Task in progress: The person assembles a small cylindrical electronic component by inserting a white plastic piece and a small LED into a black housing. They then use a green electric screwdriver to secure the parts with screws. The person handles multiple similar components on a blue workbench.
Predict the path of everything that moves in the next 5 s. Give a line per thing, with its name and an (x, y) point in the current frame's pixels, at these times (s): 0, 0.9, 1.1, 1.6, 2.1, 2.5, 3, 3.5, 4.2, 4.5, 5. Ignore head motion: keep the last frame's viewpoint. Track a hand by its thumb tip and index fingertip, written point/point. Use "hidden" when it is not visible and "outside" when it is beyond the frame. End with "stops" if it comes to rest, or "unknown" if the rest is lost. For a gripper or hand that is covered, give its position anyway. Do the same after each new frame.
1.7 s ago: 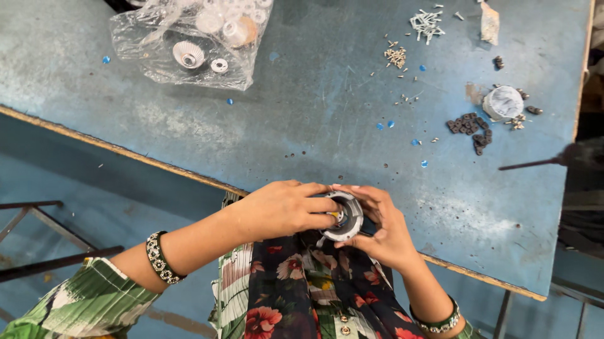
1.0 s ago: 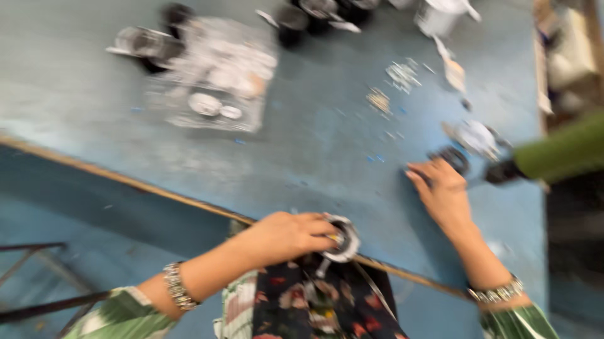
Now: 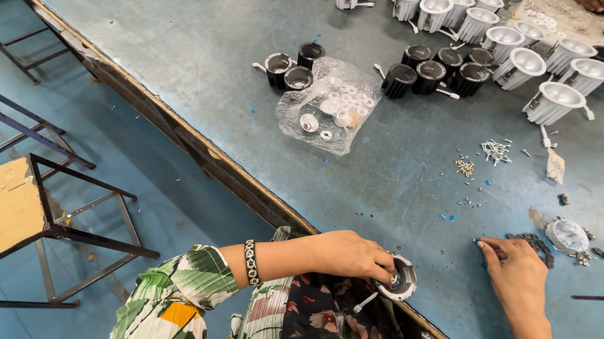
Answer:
green electric screwdriver: (592, 298) (592, 298) (592, 298) (592, 298) (592, 298) (592, 298) (592, 298) (592, 298) (592, 298) (592, 298) outside
small metal screw: hidden (531, 265) (526, 267) (541, 276) (552, 286) (537, 278) (518, 275) (531, 278) (540, 269) (559, 266) (526, 277)
left hand: (372, 283)/(389, 286) (368, 267)/(385, 272) (370, 267)/(385, 272) (369, 267)/(385, 272) (369, 267)/(385, 272) (369, 267)/(385, 272) (370, 267)/(387, 272) (370, 266)/(388, 272) (371, 267)/(388, 272) (370, 267)/(386, 272) (375, 268)/(392, 275)
right hand: (482, 245)/(485, 240) (536, 274)/(538, 267) (523, 274)/(525, 268) (535, 280)/(546, 274) (546, 290)/(567, 282) (530, 282)/(547, 274) (517, 281)/(531, 272) (530, 283)/(544, 275) (551, 277)/(565, 264) outside outside

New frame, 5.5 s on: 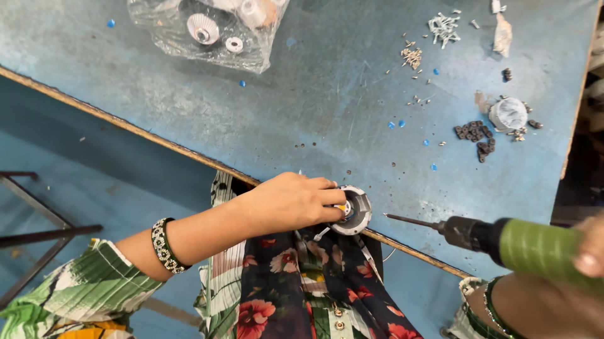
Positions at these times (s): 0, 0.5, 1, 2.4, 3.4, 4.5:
black finned LED housing with white cable: (349, 210) (353, 214) (353, 214) (350, 205) (380, 205) (388, 204)
green electric screwdriver: (538, 249) (502, 250) (480, 239) (591, 237) outside outside
small metal screw: (385, 215) (366, 222) hidden hidden hidden hidden
left hand: (321, 213)/(337, 211) (321, 218)/(337, 215) (325, 217)/(332, 218) (324, 214)/(344, 206) (367, 229)/(379, 180) (388, 143)/(387, 122)
right hand: outside (593, 280)/(581, 264) (572, 273)/(554, 251) outside outside outside

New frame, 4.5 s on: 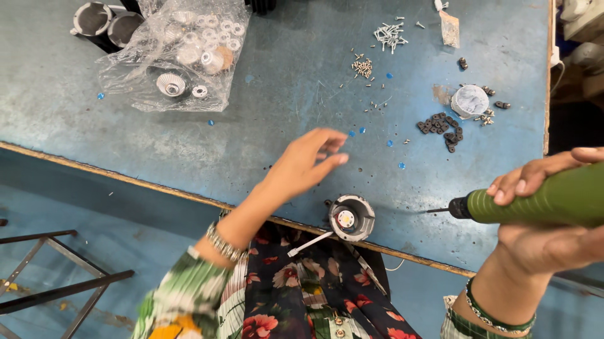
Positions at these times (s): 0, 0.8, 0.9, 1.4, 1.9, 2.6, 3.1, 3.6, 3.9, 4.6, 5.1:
black finned LED housing with white cable: (350, 217) (350, 217) (350, 217) (350, 217) (350, 217) (347, 217) (348, 223) (350, 225) (350, 225) (352, 228) (350, 231)
green electric screwdriver: (538, 202) (573, 186) (557, 191) (502, 198) (497, 204) (504, 224) (491, 227) (465, 202) (456, 192) (451, 191) (431, 182)
small metal screw: hidden hidden (319, 147) (330, 189) (332, 195) hidden hidden hidden hidden hidden hidden
left hand: (344, 160)/(342, 139) (323, 126)/(330, 124) (311, 152)/(319, 145) (320, 190)/(327, 184) (327, 198)/(335, 191) (349, 265)/(337, 187) (349, 255)/(344, 196) (349, 253)/(343, 198) (349, 252)/(343, 198) (347, 255)/(345, 200) (350, 257)/(347, 203)
right hand: outside/(560, 174) outside/(574, 150) outside/(591, 157) outside/(565, 199) outside/(558, 212) outside/(566, 208) outside/(539, 204) (587, 260)/(484, 165) (585, 232)/(480, 146) (559, 222)/(454, 157) (521, 221)/(422, 165)

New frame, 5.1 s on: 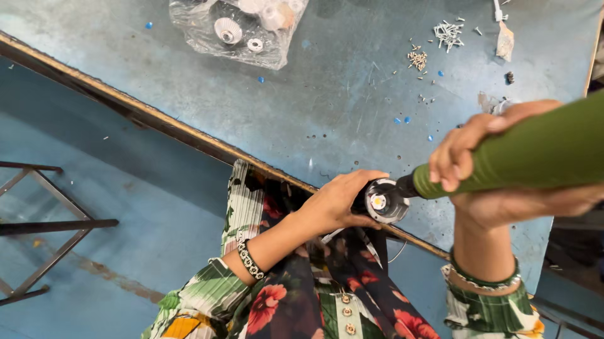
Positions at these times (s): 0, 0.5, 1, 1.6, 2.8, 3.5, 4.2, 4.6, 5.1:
black finned LED housing with white cable: (383, 201) (381, 203) (382, 202) (383, 200) (383, 201) (382, 202) (380, 209) (356, 179) (351, 155)
green electric screwdriver: (510, 157) (528, 228) (524, 218) (524, 153) (522, 182) (497, 197) outside outside outside
left hand: (378, 226)/(386, 173) (381, 225)/(380, 176) (379, 226)/(380, 176) (380, 227)/(382, 174) (382, 226)/(382, 176) (382, 224)/(383, 176) (373, 229)/(384, 184) (358, 197)/(364, 143) (320, 146)/(360, 141)
right hand: outside/(501, 140) outside/(585, 196) outside/(580, 186) outside/(540, 126) outside/(562, 151) (589, 236)/(527, 175) outside (580, 229)/(581, 162) (327, 188)/(384, 132)

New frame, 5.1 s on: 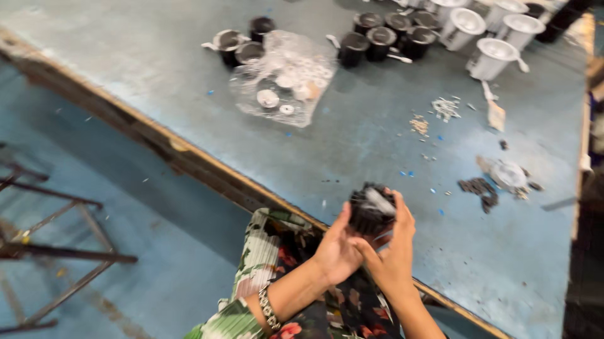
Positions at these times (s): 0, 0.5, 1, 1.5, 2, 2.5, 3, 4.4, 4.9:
black finned LED housing with white cable: (372, 212) (364, 210) (371, 208) (374, 210) (375, 213) (378, 209) (380, 213) (403, 207) (394, 202)
left hand: (346, 203)/(379, 204) (314, 196)/(319, 189) (368, 235)/(367, 191) (379, 206)/(378, 192) (378, 212)/(377, 200) (374, 211)/(375, 197) (380, 215)/(380, 206) (356, 194)/(362, 189) (358, 185)/(366, 186)
right hand: (350, 239)/(398, 195) (357, 232)/(376, 188) (400, 247)/(410, 230) (399, 291)/(403, 292) (391, 282)/(396, 280) (393, 296)/(396, 288) (354, 227)/(393, 188) (437, 186)/(387, 189) (424, 182)/(377, 188)

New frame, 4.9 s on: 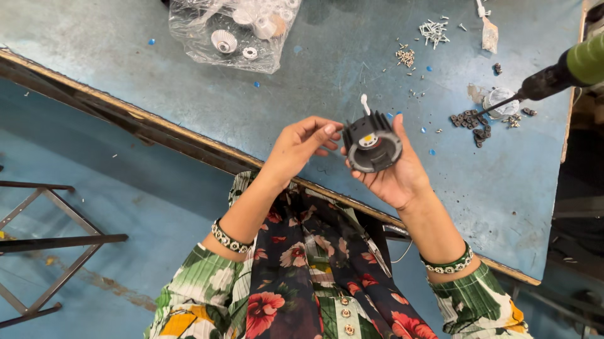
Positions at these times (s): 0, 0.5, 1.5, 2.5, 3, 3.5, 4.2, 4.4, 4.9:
black finned LED housing with white cable: (372, 143) (358, 131) (349, 128) (341, 131) (337, 137) (337, 137) (339, 150) stops
left hand: (330, 128)/(341, 128) (358, 99)/(344, 107) (344, 98)/(336, 93) (337, 103)/(326, 99) (335, 135)/(341, 122) (340, 141)/(339, 112) (340, 149)/(334, 113) (345, 149)/(340, 126) (344, 142)/(346, 117)
right hand: (404, 116)/(352, 129) (381, 98)/(341, 113) (364, 96)/(336, 116) (354, 100)/(330, 120) (337, 148)/(340, 114) (337, 157)/(359, 121) (332, 171)/(340, 133) (338, 172)/(345, 134) (340, 164)/(345, 127)

